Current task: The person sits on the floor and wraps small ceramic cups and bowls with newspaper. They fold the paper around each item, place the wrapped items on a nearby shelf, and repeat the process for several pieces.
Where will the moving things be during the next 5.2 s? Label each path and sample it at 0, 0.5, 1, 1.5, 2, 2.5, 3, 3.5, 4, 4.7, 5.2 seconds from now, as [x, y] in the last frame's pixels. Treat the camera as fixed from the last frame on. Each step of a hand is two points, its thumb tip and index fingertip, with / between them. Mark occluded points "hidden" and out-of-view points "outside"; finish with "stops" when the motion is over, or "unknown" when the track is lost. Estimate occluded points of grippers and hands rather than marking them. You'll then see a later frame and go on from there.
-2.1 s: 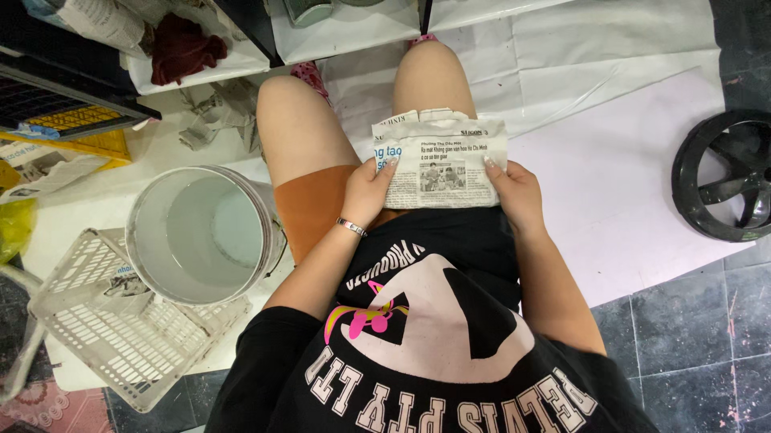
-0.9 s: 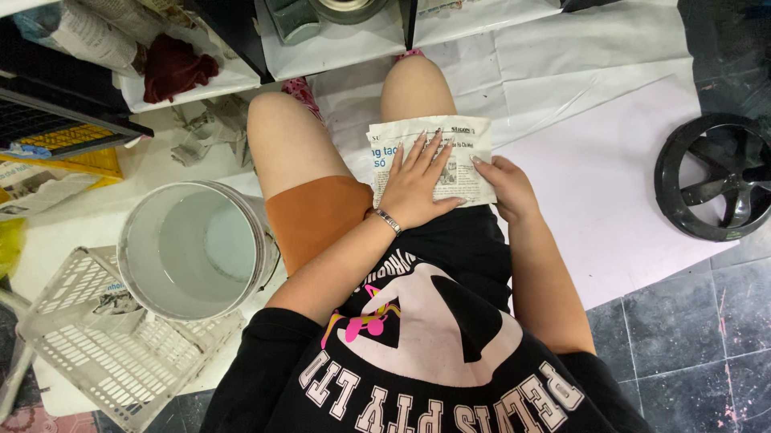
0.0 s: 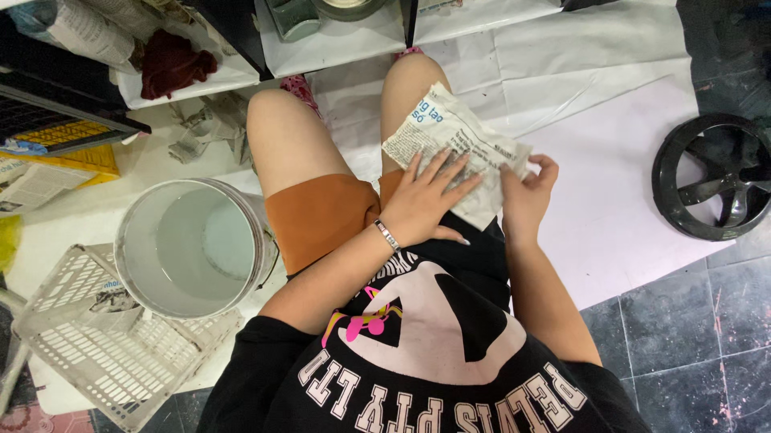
folded newspaper sheet with blue headline: [455, 154] [450, 178] [442, 182] [437, 173] [431, 171] [427, 175] [428, 179] [423, 180] [396, 154] [488, 46] hidden
left hand: [460, 243]/[478, 176] [414, 224]/[459, 219] [425, 228]/[442, 196] [401, 179]/[404, 189] [395, 178]/[401, 189] [399, 171]/[388, 188] [408, 175]/[394, 194] [391, 182]/[383, 188] [340, 162]/[350, 167] [306, 130]/[312, 135] [287, 145]/[318, 148]
right hand: [503, 169]/[528, 157] [525, 195]/[541, 161] [480, 229]/[463, 207] [468, 186]/[473, 180] [461, 172]/[465, 166] [463, 163]/[476, 154] [469, 172]/[447, 148] [435, 213]/[447, 174] [465, 157]/[449, 141] [504, 67]/[492, 76] [472, 32]/[483, 11]

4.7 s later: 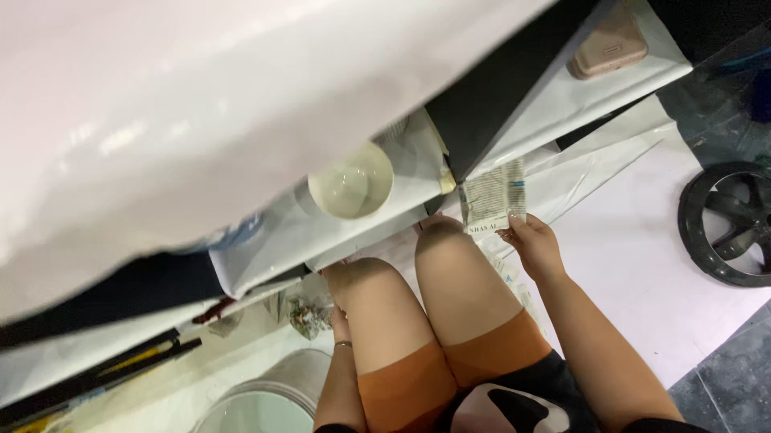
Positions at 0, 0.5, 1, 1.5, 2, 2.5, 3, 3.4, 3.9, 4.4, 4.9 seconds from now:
newspaper sheet with red SAIGON masthead: hidden hidden hidden hidden [386, 133] [406, 147] [523, 305] [446, 353] [437, 335] stops
left hand: [340, 288]/[343, 282] [325, 305]/[351, 294] [306, 322]/[308, 305] [352, 299]/[342, 289] [366, 331]/[370, 315] outside outside [470, 396]/[456, 352] [449, 344]/[451, 322] [449, 337]/[453, 317] [444, 332]/[450, 319]
right hand: [514, 216]/[504, 221] [470, 172]/[475, 153] [480, 185]/[495, 167] [434, 202]/[425, 188] [387, 140]/[406, 109] [417, 176]/[415, 174] [554, 347]/[575, 344] [470, 368]/[463, 358] [490, 160]/[499, 160] [443, 192]/[441, 171] [413, 164]/[413, 147]

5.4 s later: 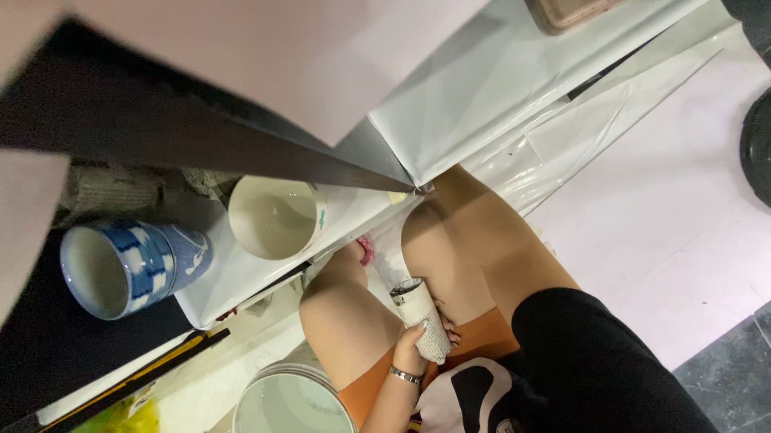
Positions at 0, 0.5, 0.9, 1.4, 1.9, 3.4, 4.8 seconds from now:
newspaper sheet with red SAIGON masthead: [420, 319] [420, 318] [419, 319] [422, 319] [419, 325] [399, 314] [400, 343]
left hand: [422, 322]/[438, 301] [421, 324]/[437, 300] [421, 328]/[436, 300] [423, 328]/[440, 303] [419, 334]/[436, 310] [377, 316]/[409, 303] [406, 338]/[385, 322]
right hand: [385, 141]/[387, 116] [437, 108]/[449, 77] [461, 112]/[474, 78] [459, 110]/[470, 86] [491, 115]/[506, 88] [411, 316]/[403, 286] [407, 358]/[408, 350]

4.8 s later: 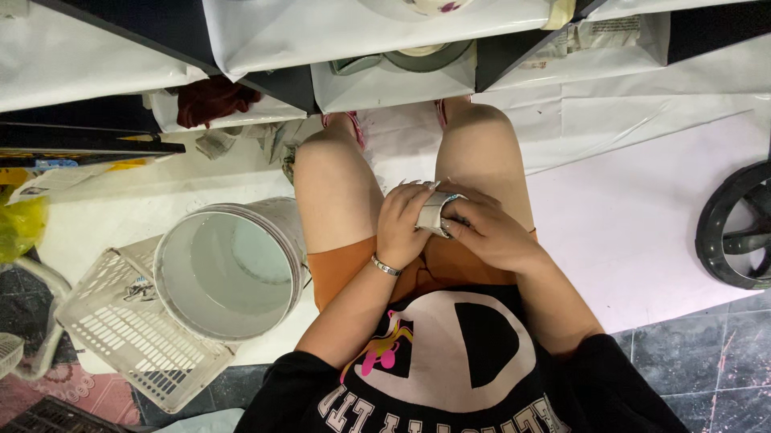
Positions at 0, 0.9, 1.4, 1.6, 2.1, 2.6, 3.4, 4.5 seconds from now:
newspaper sheet with red SAIGON masthead: [436, 213] [438, 209] [439, 205] [441, 203] [440, 209] [442, 200] [454, 210] [446, 217]
left hand: [434, 217]/[432, 186] [418, 213]/[427, 187] [426, 209]/[432, 181] [427, 209]/[433, 181] [419, 213]/[428, 184] [425, 213]/[426, 178] [423, 220]/[439, 189] [447, 232]/[450, 193]
right hand: [447, 225]/[447, 219] [444, 222]/[445, 209] [455, 207]/[452, 209] [459, 204]/[458, 204] [450, 214]/[445, 209] [458, 199]/[458, 204] [481, 206]/[483, 201] [449, 242]/[447, 194]

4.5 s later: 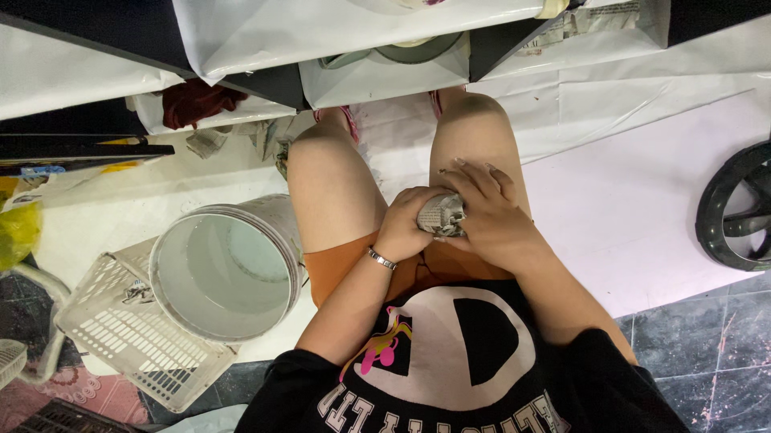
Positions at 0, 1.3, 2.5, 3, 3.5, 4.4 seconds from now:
newspaper sheet with red SAIGON masthead: [441, 214] [454, 201] [456, 222] [460, 241] [455, 240] [451, 224]
left hand: [443, 229]/[445, 190] [450, 238]/[442, 187] [440, 254]/[456, 218] [438, 266]/[458, 235] [425, 264]/[454, 237] [417, 248]/[448, 222]
right hand: [445, 240]/[442, 192] [492, 211]/[491, 204] [497, 213]/[495, 209] [503, 250]/[494, 220] [510, 249]/[503, 236] [518, 193]/[503, 196]

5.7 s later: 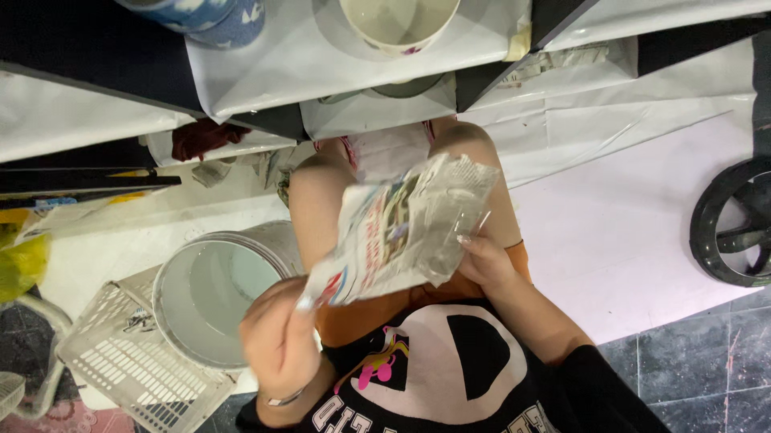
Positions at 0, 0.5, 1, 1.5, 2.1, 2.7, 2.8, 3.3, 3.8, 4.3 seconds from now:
newspaper sheet with red SAIGON masthead: [404, 231] [305, 261] [459, 227] [429, 218] [443, 246] [451, 295] [449, 302] [426, 297] [453, 311] [457, 284]
clear drinking glass: [467, 226] [473, 235] outside outside outside hidden hidden hidden hidden hidden
left hand: [306, 298]/[315, 291] [208, 313]/[198, 299] [373, 206]/[385, 207] [390, 203]/[396, 211] [412, 220]/[411, 231] [457, 238]/[445, 239] [461, 237]/[456, 243] [495, 259]/[476, 241] [469, 223]/[462, 222] [406, 286]/[454, 280]
right hand: [459, 237]/[440, 207] [488, 251]/[462, 201] [767, 14]/outside outside [480, 214]/[494, 162] [505, 352]/[503, 303] [500, 341]/[502, 301] [456, 362]/[523, 356] [489, 320]/[486, 314] [499, 323]/[489, 316]

